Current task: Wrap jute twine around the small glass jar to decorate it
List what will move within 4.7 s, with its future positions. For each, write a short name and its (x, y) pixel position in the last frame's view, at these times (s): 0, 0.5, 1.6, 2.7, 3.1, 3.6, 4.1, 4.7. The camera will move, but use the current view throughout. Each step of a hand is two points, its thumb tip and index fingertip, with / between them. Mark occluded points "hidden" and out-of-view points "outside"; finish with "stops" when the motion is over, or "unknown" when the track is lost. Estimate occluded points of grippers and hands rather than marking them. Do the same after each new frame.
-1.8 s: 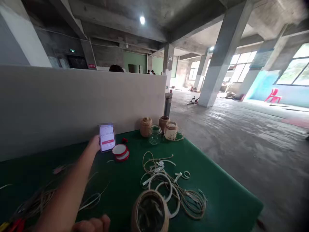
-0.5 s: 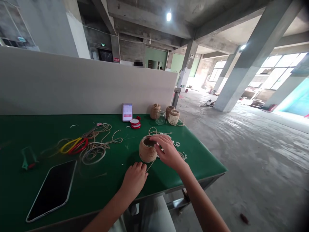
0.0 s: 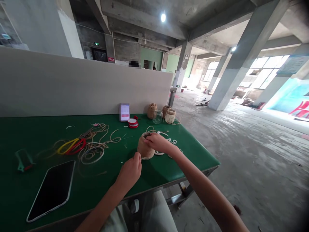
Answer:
twine-wrapped glass jar: (145, 146) (142, 158) (141, 159) (143, 159) (143, 159) (145, 159) (143, 159) (142, 159)
left hand: (139, 160)/(140, 163) (129, 152)/(129, 157) (133, 146)/(131, 152) (136, 149)/(133, 156) (136, 152)/(135, 158) (138, 153)/(136, 159) (134, 153)/(132, 159) (135, 153)/(132, 158)
right hand: (144, 141)/(148, 147) (148, 139)/(147, 150) (149, 167)/(149, 144) (147, 162)/(148, 146) (146, 159)/(146, 144) (148, 159)/(149, 145) (152, 165)/(151, 142) (152, 167)/(149, 144)

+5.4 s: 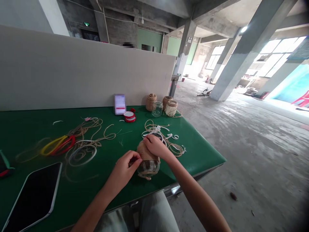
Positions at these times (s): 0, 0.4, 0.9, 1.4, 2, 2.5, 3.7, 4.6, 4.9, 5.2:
left hand: (141, 158)/(140, 162) (140, 161)/(141, 164) (136, 160)/(137, 162) (140, 159)/(140, 157) (140, 156)/(137, 158) (128, 162)/(129, 164) (134, 159)/(125, 170) (130, 170)/(140, 162) (131, 171)/(142, 162) (129, 172)/(140, 163)
right hand: (144, 138)/(144, 144) (147, 137)/(146, 142) (148, 140)/(146, 143) (149, 155)/(142, 151) (160, 152)/(153, 151) (167, 156)/(161, 153) (154, 168)/(147, 159) (151, 172)/(145, 160) (149, 172)/(144, 159) (149, 169)/(142, 159)

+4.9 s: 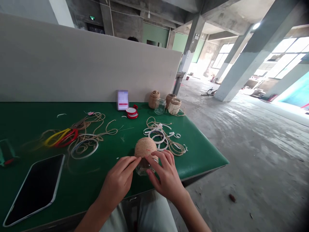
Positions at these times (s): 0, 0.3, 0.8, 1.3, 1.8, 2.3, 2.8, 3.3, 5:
twine-wrapped glass jar: (145, 156) (145, 155) (146, 154) (147, 155) (146, 156) (139, 160) (122, 165) (131, 163) (129, 163)
left hand: (132, 167)/(143, 159) (130, 168)/(141, 159) (130, 166)/(141, 158) (132, 168)/(142, 158) (138, 165)/(136, 149) (118, 159)/(127, 148) (106, 168)/(116, 160) (115, 165)/(120, 175) (114, 141)/(114, 143)
right hand: (150, 169)/(145, 156) (149, 166)/(143, 156) (151, 166)/(145, 155) (150, 168)/(146, 155) (158, 164)/(157, 148) (157, 155)/(148, 145) (143, 157)/(134, 148) (146, 156)/(139, 153) (134, 166)/(131, 162)

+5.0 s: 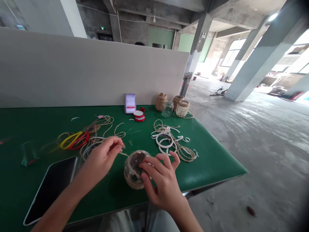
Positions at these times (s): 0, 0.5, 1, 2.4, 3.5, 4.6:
short jute twine piece: (124, 154) (101, 180) (85, 180) stops
left hand: (123, 146)/(122, 148) (108, 166)/(111, 162) (128, 179)/(138, 172) (153, 163)/(157, 162) (97, 135)/(94, 141) (90, 100)/(88, 97)
right hand: (142, 173)/(139, 168) (144, 153)/(142, 152) (139, 146)/(142, 152) (155, 160)/(154, 156) (175, 138)/(171, 128) (156, 130)/(150, 128)

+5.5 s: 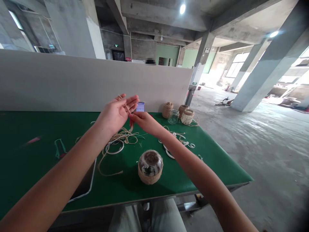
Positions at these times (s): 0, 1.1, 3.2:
long jute twine: (123, 132) (117, 88) (125, 149)
left hand: (126, 99)/(125, 96) (51, 74)/(54, 72) (53, 111)/(71, 109)
right hand: (129, 115)/(131, 123) (229, 107)/(231, 114) (219, 118)/(219, 119)

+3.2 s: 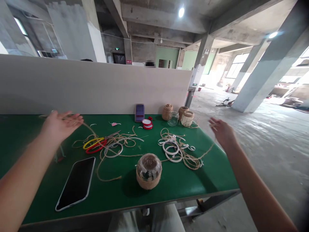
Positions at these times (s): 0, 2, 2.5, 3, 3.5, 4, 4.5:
long jute twine: (123, 153) (131, 119) (138, 135) (158, 136) (151, 134) (151, 135) (150, 140)
right hand: (219, 121)/(219, 122) (214, 108)/(215, 114) (197, 93)/(197, 100) (179, 116)/(182, 120) (155, 127)/(155, 130) (153, 134)/(147, 135) (188, 152)/(186, 154)

